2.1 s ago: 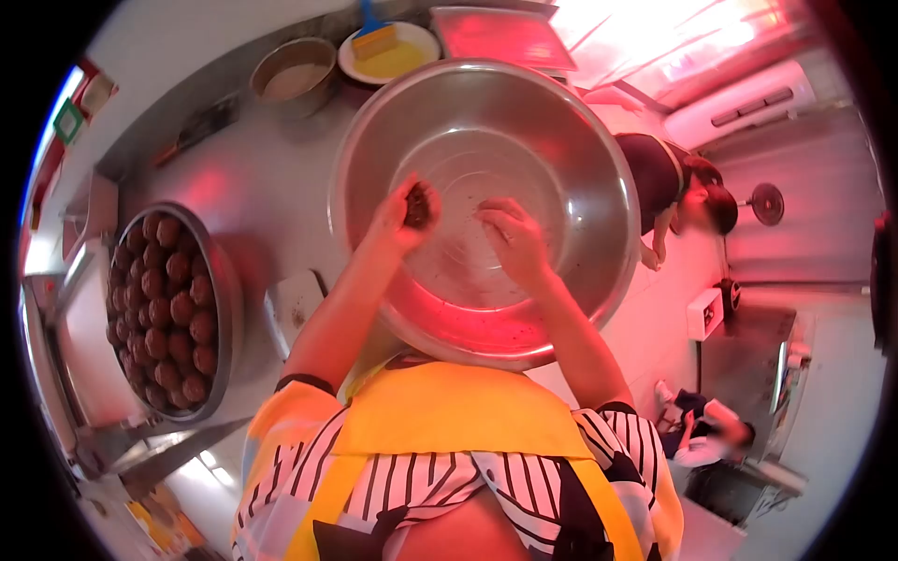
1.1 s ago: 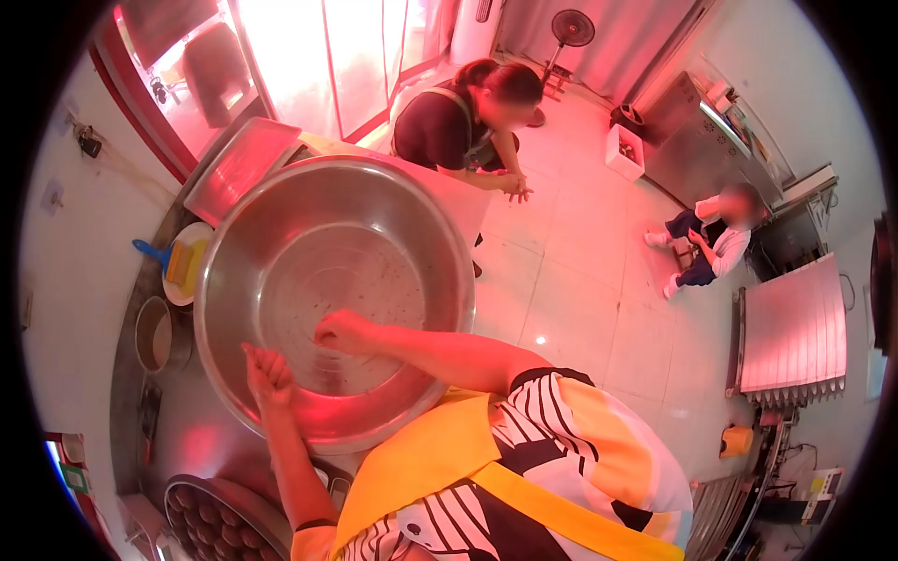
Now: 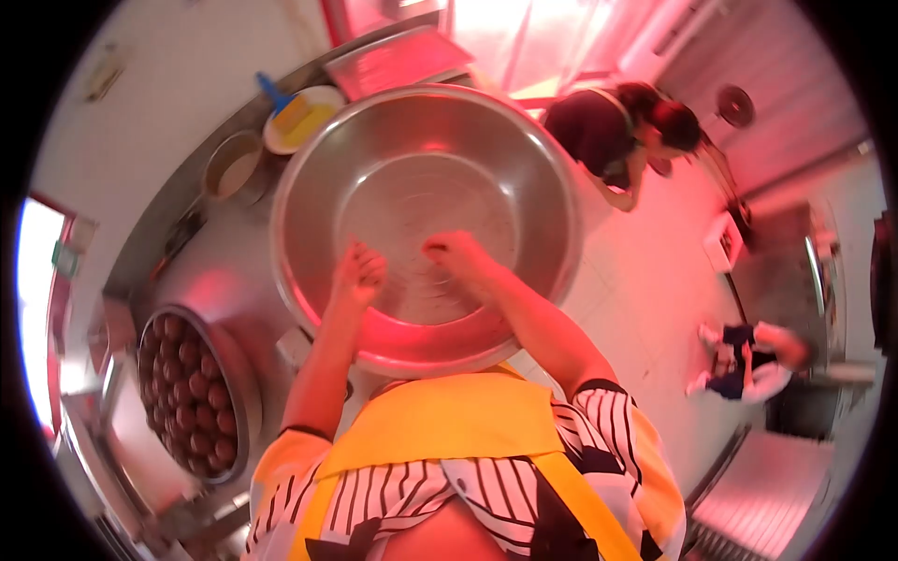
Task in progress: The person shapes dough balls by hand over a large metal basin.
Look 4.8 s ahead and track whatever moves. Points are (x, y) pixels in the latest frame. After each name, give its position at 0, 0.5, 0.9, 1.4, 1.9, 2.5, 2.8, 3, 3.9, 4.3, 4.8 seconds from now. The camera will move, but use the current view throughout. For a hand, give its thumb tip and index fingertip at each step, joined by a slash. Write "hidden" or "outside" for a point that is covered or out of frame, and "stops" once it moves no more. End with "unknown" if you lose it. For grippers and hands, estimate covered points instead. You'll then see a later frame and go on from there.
brown dough ball: hidden (378, 256) (381, 259) (389, 264) (386, 266) (383, 268) (384, 265) (384, 263) (385, 252) (394, 247) (385, 259)
left hand: (350, 235)/(351, 259) (357, 231)/(371, 239) (369, 235)/(381, 243) (379, 240)/(377, 257) (369, 234)/(373, 248) (376, 231)/(384, 245) (376, 227)/(377, 252) (375, 227)/(371, 256) (350, 229)/(388, 231) (347, 229)/(389, 226) (363, 232)/(384, 239)
right hand: (430, 252)/(425, 248) (400, 265)/(396, 236) (396, 271)/(390, 242) (387, 273)/(386, 251) (385, 271)/(383, 256) (388, 292)/(382, 254) (409, 267)/(398, 247) (412, 256)/(405, 242) (398, 259)/(400, 238) (393, 263)/(394, 239) (401, 243)/(402, 225)

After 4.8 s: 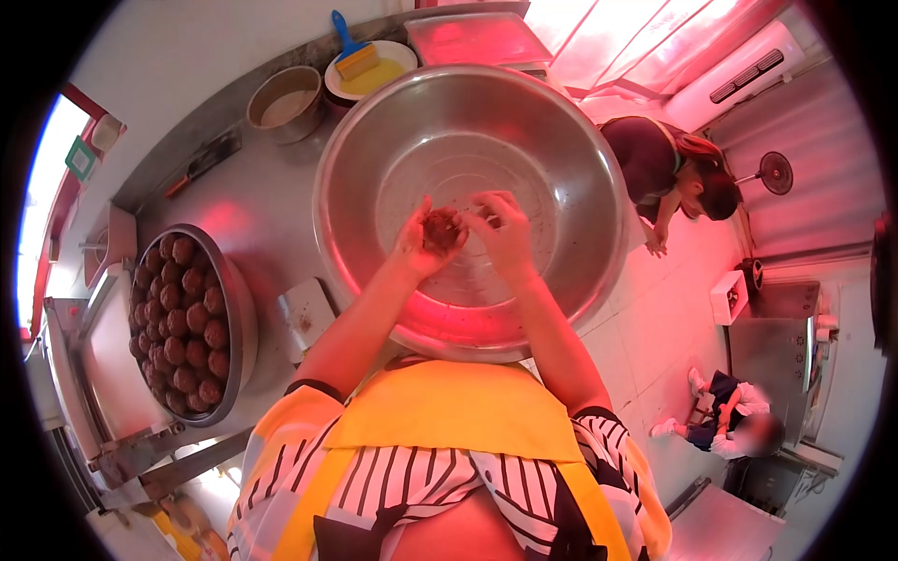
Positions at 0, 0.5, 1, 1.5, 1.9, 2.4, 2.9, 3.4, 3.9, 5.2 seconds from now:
left hand: (424, 197)/(446, 209) (430, 194)/(428, 222) (425, 189)/(453, 202) (422, 189)/(425, 216) (416, 191)/(421, 222) (414, 193)/(441, 208) (424, 194)/(437, 208) (422, 192)/(426, 222) (420, 190)/(443, 201) (422, 195)/(444, 204)
right hand: (470, 218)/(473, 200) (480, 211)/(477, 209) (481, 214)/(476, 214) (481, 214)/(476, 214) (476, 216)/(472, 215) stops

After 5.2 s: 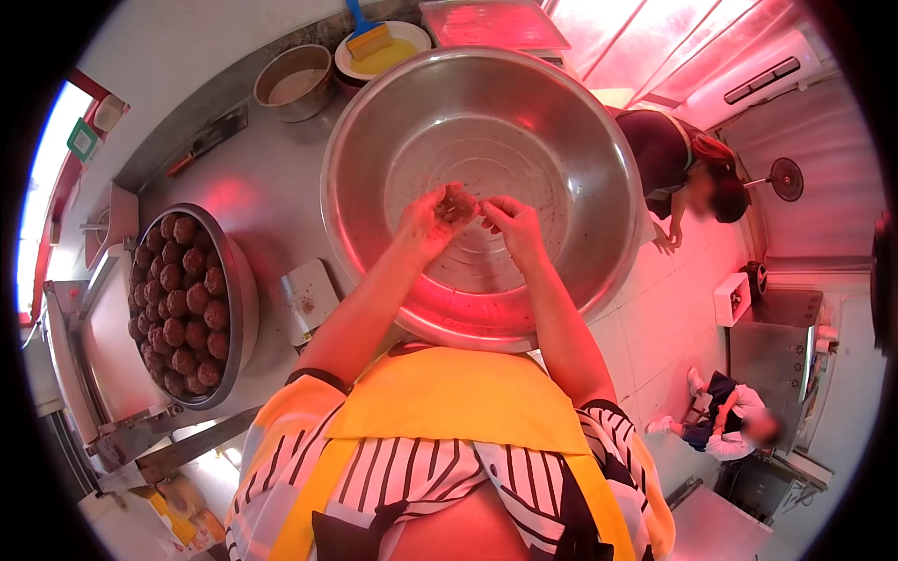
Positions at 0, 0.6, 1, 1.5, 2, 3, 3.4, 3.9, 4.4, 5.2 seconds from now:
brown dough ball: (452, 208) (444, 209) (438, 210) (435, 213) (436, 217) (452, 209) (437, 218) (435, 217) (434, 216) (453, 212)
left hand: (435, 179)/(456, 189) (428, 175)/(429, 205) (423, 174)/(438, 195) (434, 177)/(443, 191) (432, 174)/(440, 197) (438, 177)/(457, 191) (436, 177)/(437, 203) (428, 175)/(437, 205) (428, 179)/(443, 193) (440, 178)/(458, 191)

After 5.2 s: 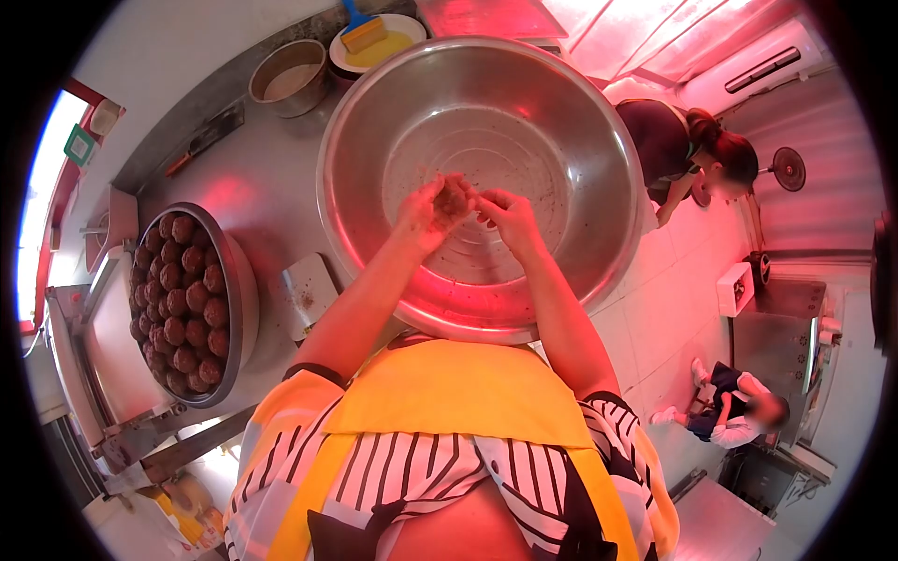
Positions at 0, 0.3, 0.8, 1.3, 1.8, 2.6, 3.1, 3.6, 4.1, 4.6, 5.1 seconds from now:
brown dough ball: (449, 202) (435, 208) (433, 206) (432, 205) (431, 204) (433, 209) (434, 213) (437, 210) (439, 207) (442, 205) (436, 213)
left hand: (436, 168)/(454, 180) (431, 166)/(442, 182) (430, 169)/(433, 200) (431, 178)/(449, 182) (416, 171)/(438, 177) (434, 166)/(430, 202) (427, 168)/(432, 193) (435, 168)/(435, 201) (428, 170)/(433, 193) (435, 170)/(451, 185) (445, 176)/(455, 181)
right hand: (479, 200)/(475, 202) (478, 199)/(476, 201) (477, 201)/(474, 202) (476, 202)/(474, 204) (476, 205)/(474, 208) (480, 210)/(479, 210) (475, 214)/(474, 213) (473, 216)/(472, 214) stops

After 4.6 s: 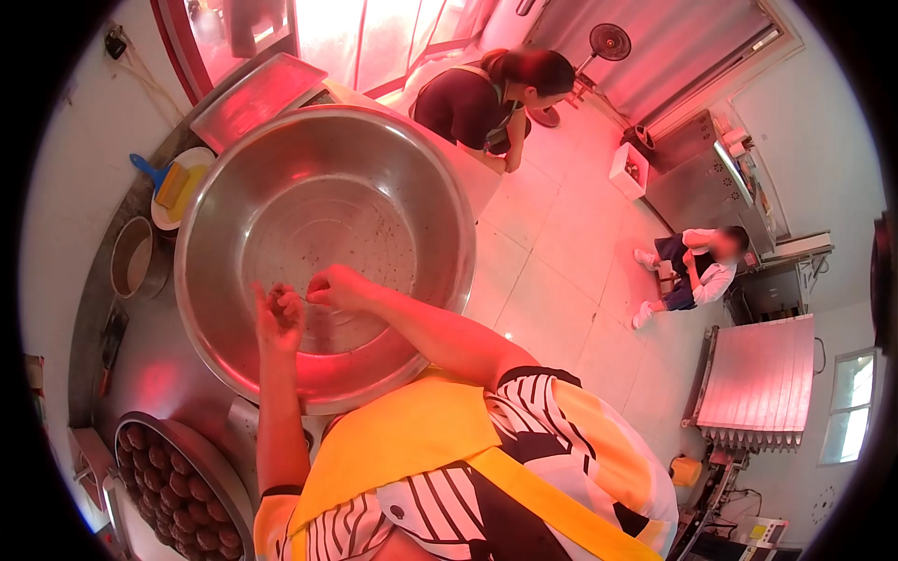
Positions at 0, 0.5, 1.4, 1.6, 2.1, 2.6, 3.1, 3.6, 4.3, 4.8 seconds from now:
brown dough ball: (281, 306) (280, 315) (277, 310) (278, 316) (279, 300) (285, 295) (291, 289) (288, 303) (295, 293) (314, 263)
left hand: (259, 282)/(275, 287) (269, 282)/(278, 281) (260, 283)/(269, 286) (260, 286)/(268, 292) (254, 282)/(273, 273) (250, 287)/(265, 308) (244, 284)/(287, 269) (264, 278)/(284, 286) (263, 280)/(292, 273) (284, 279)/(296, 275)
right hand: (315, 300)/(313, 296) (312, 303)/(312, 299) (311, 302)/(310, 301) (311, 303)/(310, 302) (312, 302)/(311, 301) (311, 304)/(312, 302) (295, 300)/(284, 280) (290, 292)/(283, 274) (306, 280)/(302, 262) (307, 276)/(302, 256)

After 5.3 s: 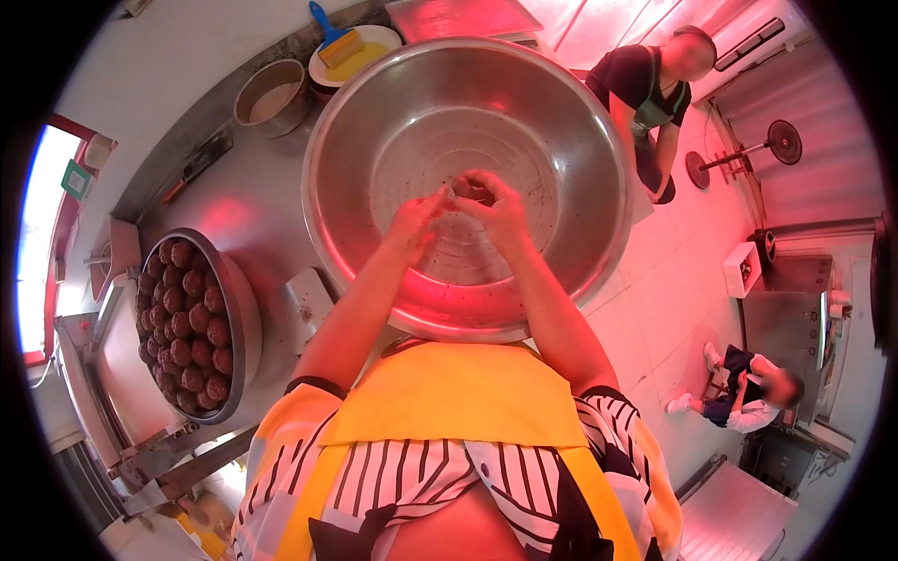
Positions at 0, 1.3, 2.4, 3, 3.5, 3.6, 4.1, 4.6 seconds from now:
brown dough ball: (474, 191) (425, 182) (471, 183) (471, 189) (501, 182) (485, 184) (460, 199) (467, 198)
left hand: (443, 188)/(448, 201) (403, 174)/(434, 175) (404, 164)/(453, 168) (441, 251)/(471, 217) (450, 209)/(454, 203) (441, 194)/(459, 206) (440, 190)/(464, 198) (441, 185)/(475, 199)
right hand: (461, 199)/(463, 177) (452, 214)/(449, 212) (465, 186)/(458, 169) (464, 194)/(458, 178) (486, 182)/(485, 168) (474, 189)/(476, 174) (454, 212)/(455, 186) (457, 207)/(454, 196)

